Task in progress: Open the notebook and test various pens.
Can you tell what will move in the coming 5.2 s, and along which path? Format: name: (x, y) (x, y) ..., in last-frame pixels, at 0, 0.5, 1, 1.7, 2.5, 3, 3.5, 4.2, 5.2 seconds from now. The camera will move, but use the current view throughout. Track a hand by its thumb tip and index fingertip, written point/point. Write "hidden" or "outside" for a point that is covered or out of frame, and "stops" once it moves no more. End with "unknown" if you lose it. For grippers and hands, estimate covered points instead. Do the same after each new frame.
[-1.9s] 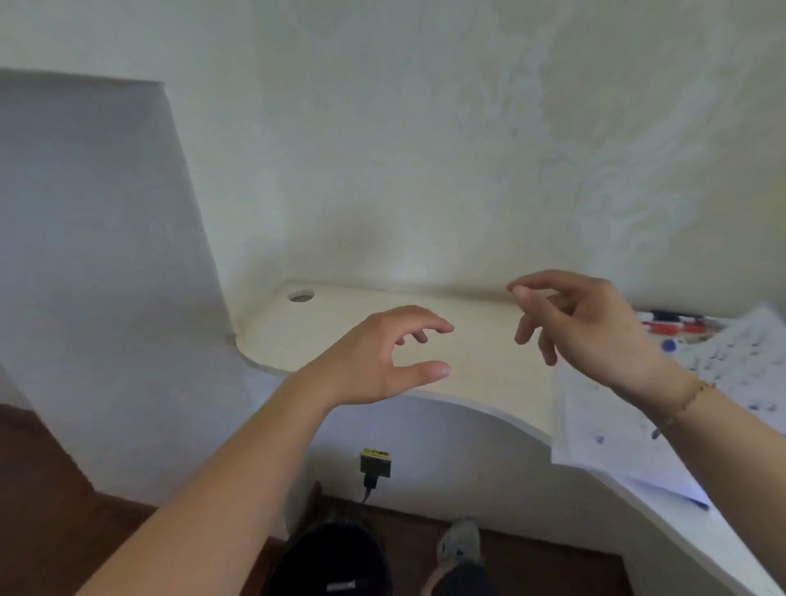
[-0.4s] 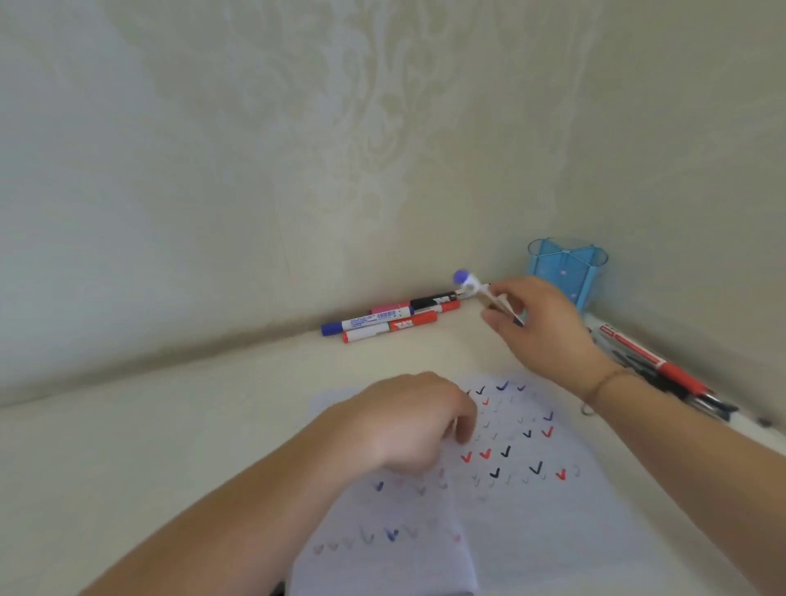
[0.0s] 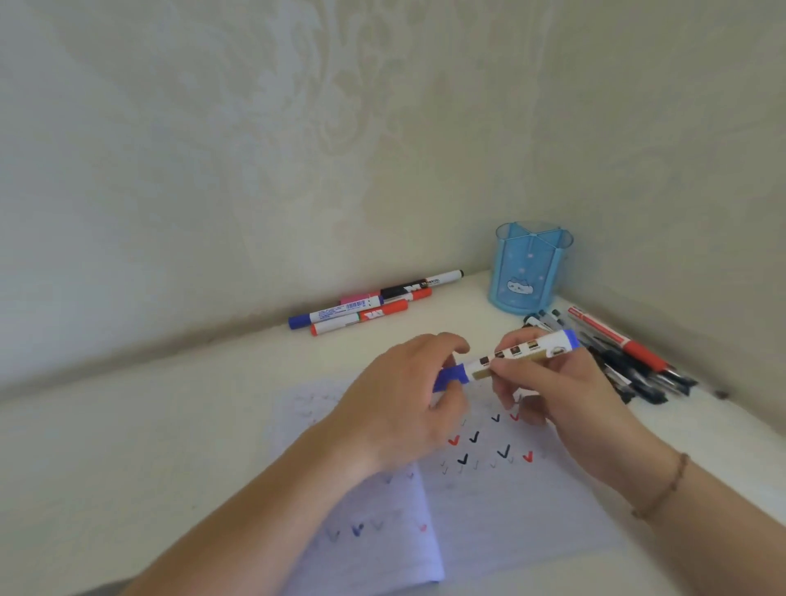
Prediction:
blue marker with gold label: (506, 358) (510, 385) (535, 424) (525, 436) (509, 394) (501, 401) (529, 355) (616, 340) (618, 346)
blue marker with blue lettering: (336, 312) (336, 312) (336, 312) (336, 312) (336, 312) (336, 312) (336, 312) (336, 312) (520, 373)
left hand: (465, 374)/(475, 346) (492, 402)/(481, 380) (436, 402)/(441, 376) (437, 390)/(438, 355) (453, 401)/(460, 378) (442, 400)/(456, 385) (445, 386)/(440, 332) (406, 362)/(392, 358) (497, 370)/(477, 369)
right hand: (486, 364)/(495, 360) (489, 375)/(520, 395) (473, 428)/(503, 445) (471, 444)/(506, 465) (502, 387)/(495, 386) (500, 392)/(476, 389) (543, 361)/(550, 347) (628, 350)/(623, 344) (517, 400)/(507, 378)

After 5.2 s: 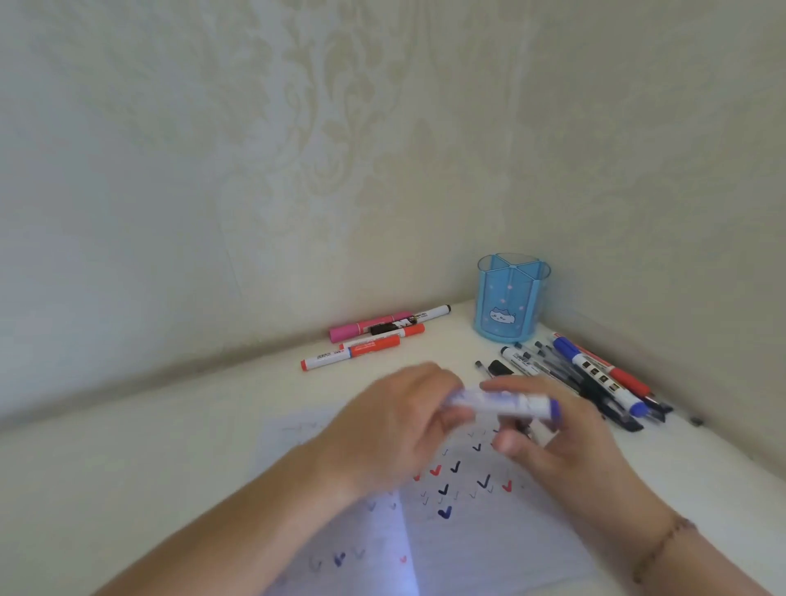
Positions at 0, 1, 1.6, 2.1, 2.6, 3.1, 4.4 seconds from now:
blue marker with blue lettering: (494, 403) (494, 454) (498, 442) (499, 465) (537, 430) (527, 450) (505, 424)
left hand: (471, 400)/(455, 398) (472, 462)/(464, 435) (467, 425)/(458, 424) (475, 453)/(461, 459) (397, 412)/(424, 379) (424, 408)/(430, 377) (437, 422)/(439, 401)
right hand: (488, 430)/(482, 407) (484, 434)/(522, 472) (461, 436)/(503, 470) (466, 438)/(513, 482) (560, 388)/(503, 411) (474, 449)/(517, 472) (500, 418)/(494, 416)

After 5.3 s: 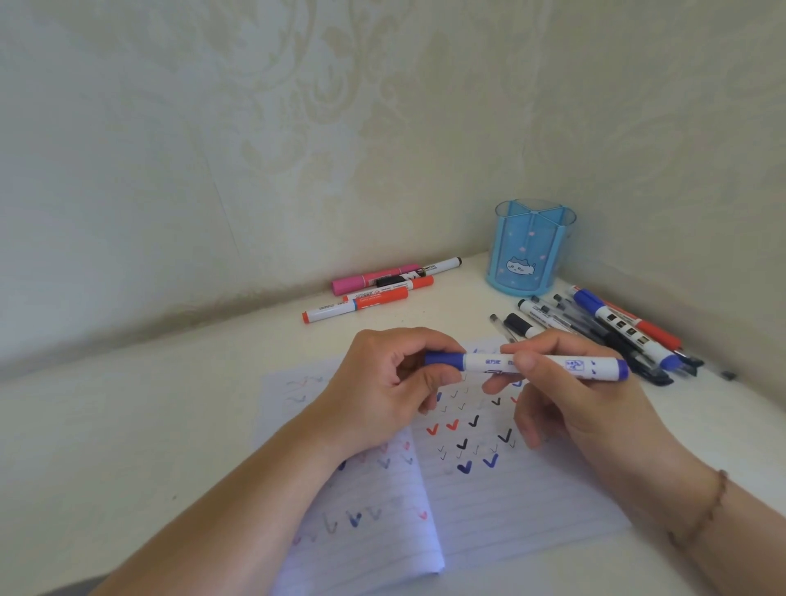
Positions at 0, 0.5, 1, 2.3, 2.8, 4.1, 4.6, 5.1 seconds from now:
blue marker with blue lettering: (526, 365) (529, 374) (540, 334) (605, 328) stops
red marker with red-banded barrel: (355, 305) (355, 305) (355, 305) (472, 347) (557, 369) (599, 389) (590, 395) (585, 371)
left hand: (451, 367)/(465, 355) (450, 363)/(466, 363) (448, 352)/(453, 304) (453, 357)/(456, 294) (475, 375)/(480, 349) (411, 339)/(446, 319) (442, 367)/(451, 323) (456, 381)/(457, 354)
right hand: (516, 354)/(503, 363) (512, 362)/(498, 372) (572, 327)/(534, 330) (492, 390)/(489, 352) (487, 371)/(503, 358) (508, 394)/(542, 415) (524, 410)/(562, 431) (556, 366)/(523, 353)

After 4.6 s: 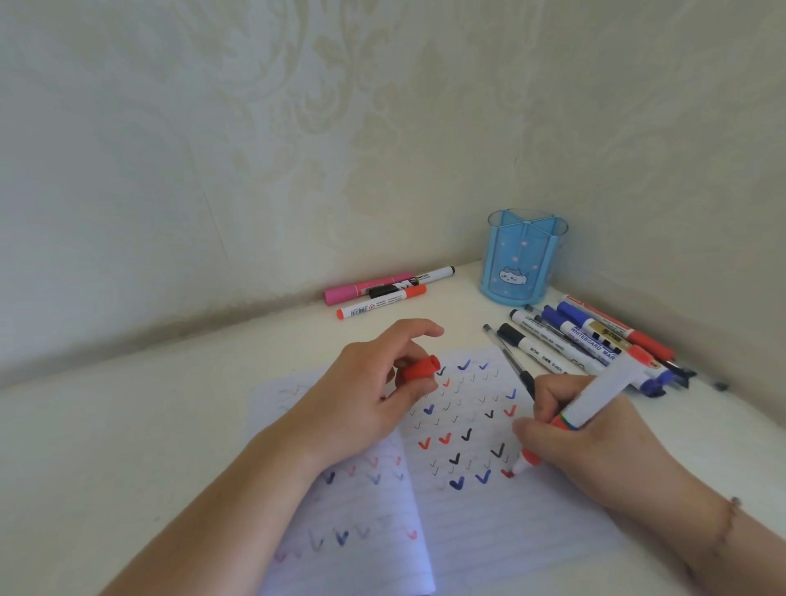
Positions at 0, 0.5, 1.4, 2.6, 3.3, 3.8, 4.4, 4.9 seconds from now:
red marker with red-banded barrel: (582, 409) (577, 386) (538, 393) (578, 336) (572, 340) (564, 345) stops
slim red marker with white barrel: (381, 301) (381, 301) (381, 301) (380, 303) (458, 340) (552, 377) (529, 409) (536, 422)
left hand: (434, 380)/(443, 336) (448, 395)/(448, 368) (450, 381)/(466, 371) (373, 332)/(357, 305) (428, 345)/(435, 329) (474, 404)/(474, 348) (480, 406)/(437, 409) (492, 448)/(427, 435)
right hand: (517, 424)/(554, 446) (548, 380)/(514, 368) (512, 383)/(507, 389) (588, 347)/(599, 341) (504, 361)/(525, 317) (511, 381)/(525, 381) (483, 417)/(493, 416) (491, 441)/(501, 429)

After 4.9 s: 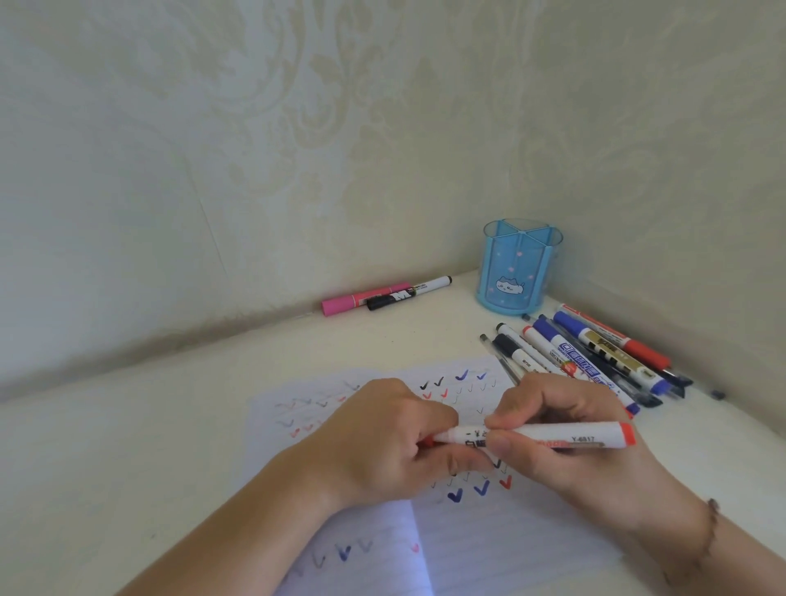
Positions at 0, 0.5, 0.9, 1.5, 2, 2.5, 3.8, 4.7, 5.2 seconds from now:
slim red marker with white barrel: (532, 435) (600, 399) (619, 430) (627, 426) (571, 430) (531, 417) (580, 341) hidden hidden
black and white marker: (409, 292) (409, 292) (409, 292) (409, 292) (409, 292) (409, 292) (409, 292) (407, 294) (474, 355)
left hand: (490, 461)/(424, 448) (451, 422)/(452, 407) (456, 429)/(455, 413) (458, 425)/(462, 404) (452, 412)/(454, 391) (466, 420)/(470, 399) (437, 373)/(432, 327) (392, 356)/(397, 335) (437, 357)/(422, 360)
right hand: (487, 455)/(498, 443) (530, 401)/(553, 413) (538, 422)/(581, 453) (541, 414)/(584, 443) (570, 431)/(557, 416) (536, 421)/(521, 402) (592, 355)/(600, 358) (439, 286)/(432, 283) (475, 355)/(482, 353)

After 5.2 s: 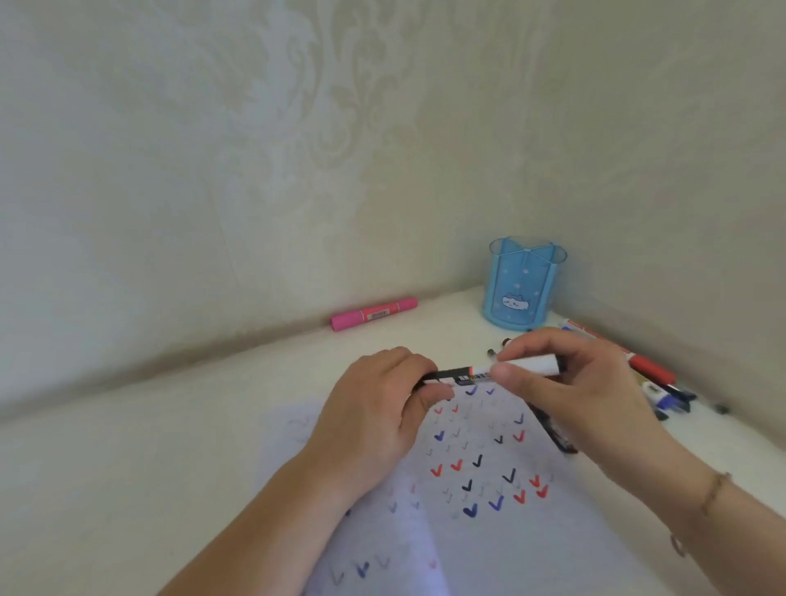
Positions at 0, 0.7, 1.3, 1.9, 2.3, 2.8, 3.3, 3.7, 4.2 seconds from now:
black and white marker: (491, 371) (581, 372) (655, 453) (656, 437) (641, 421) (564, 437) (560, 431) (551, 397) (437, 364)
left hand: (451, 372)/(433, 374) (477, 435)/(456, 365) (457, 427)/(465, 388) (456, 431)/(461, 394) (456, 428)/(451, 406) (476, 438)/(474, 412) (479, 422)/(484, 402) (473, 406)/(475, 381) (380, 376)/(381, 342)
right hand: (489, 371)/(494, 368) (556, 381)/(574, 371) (580, 424)/(644, 464) (596, 419)/(634, 447) (606, 423)/(607, 421) (594, 425)/(539, 407) (565, 415)/(527, 401) (614, 403)/(576, 375) (500, 336)/(494, 345)

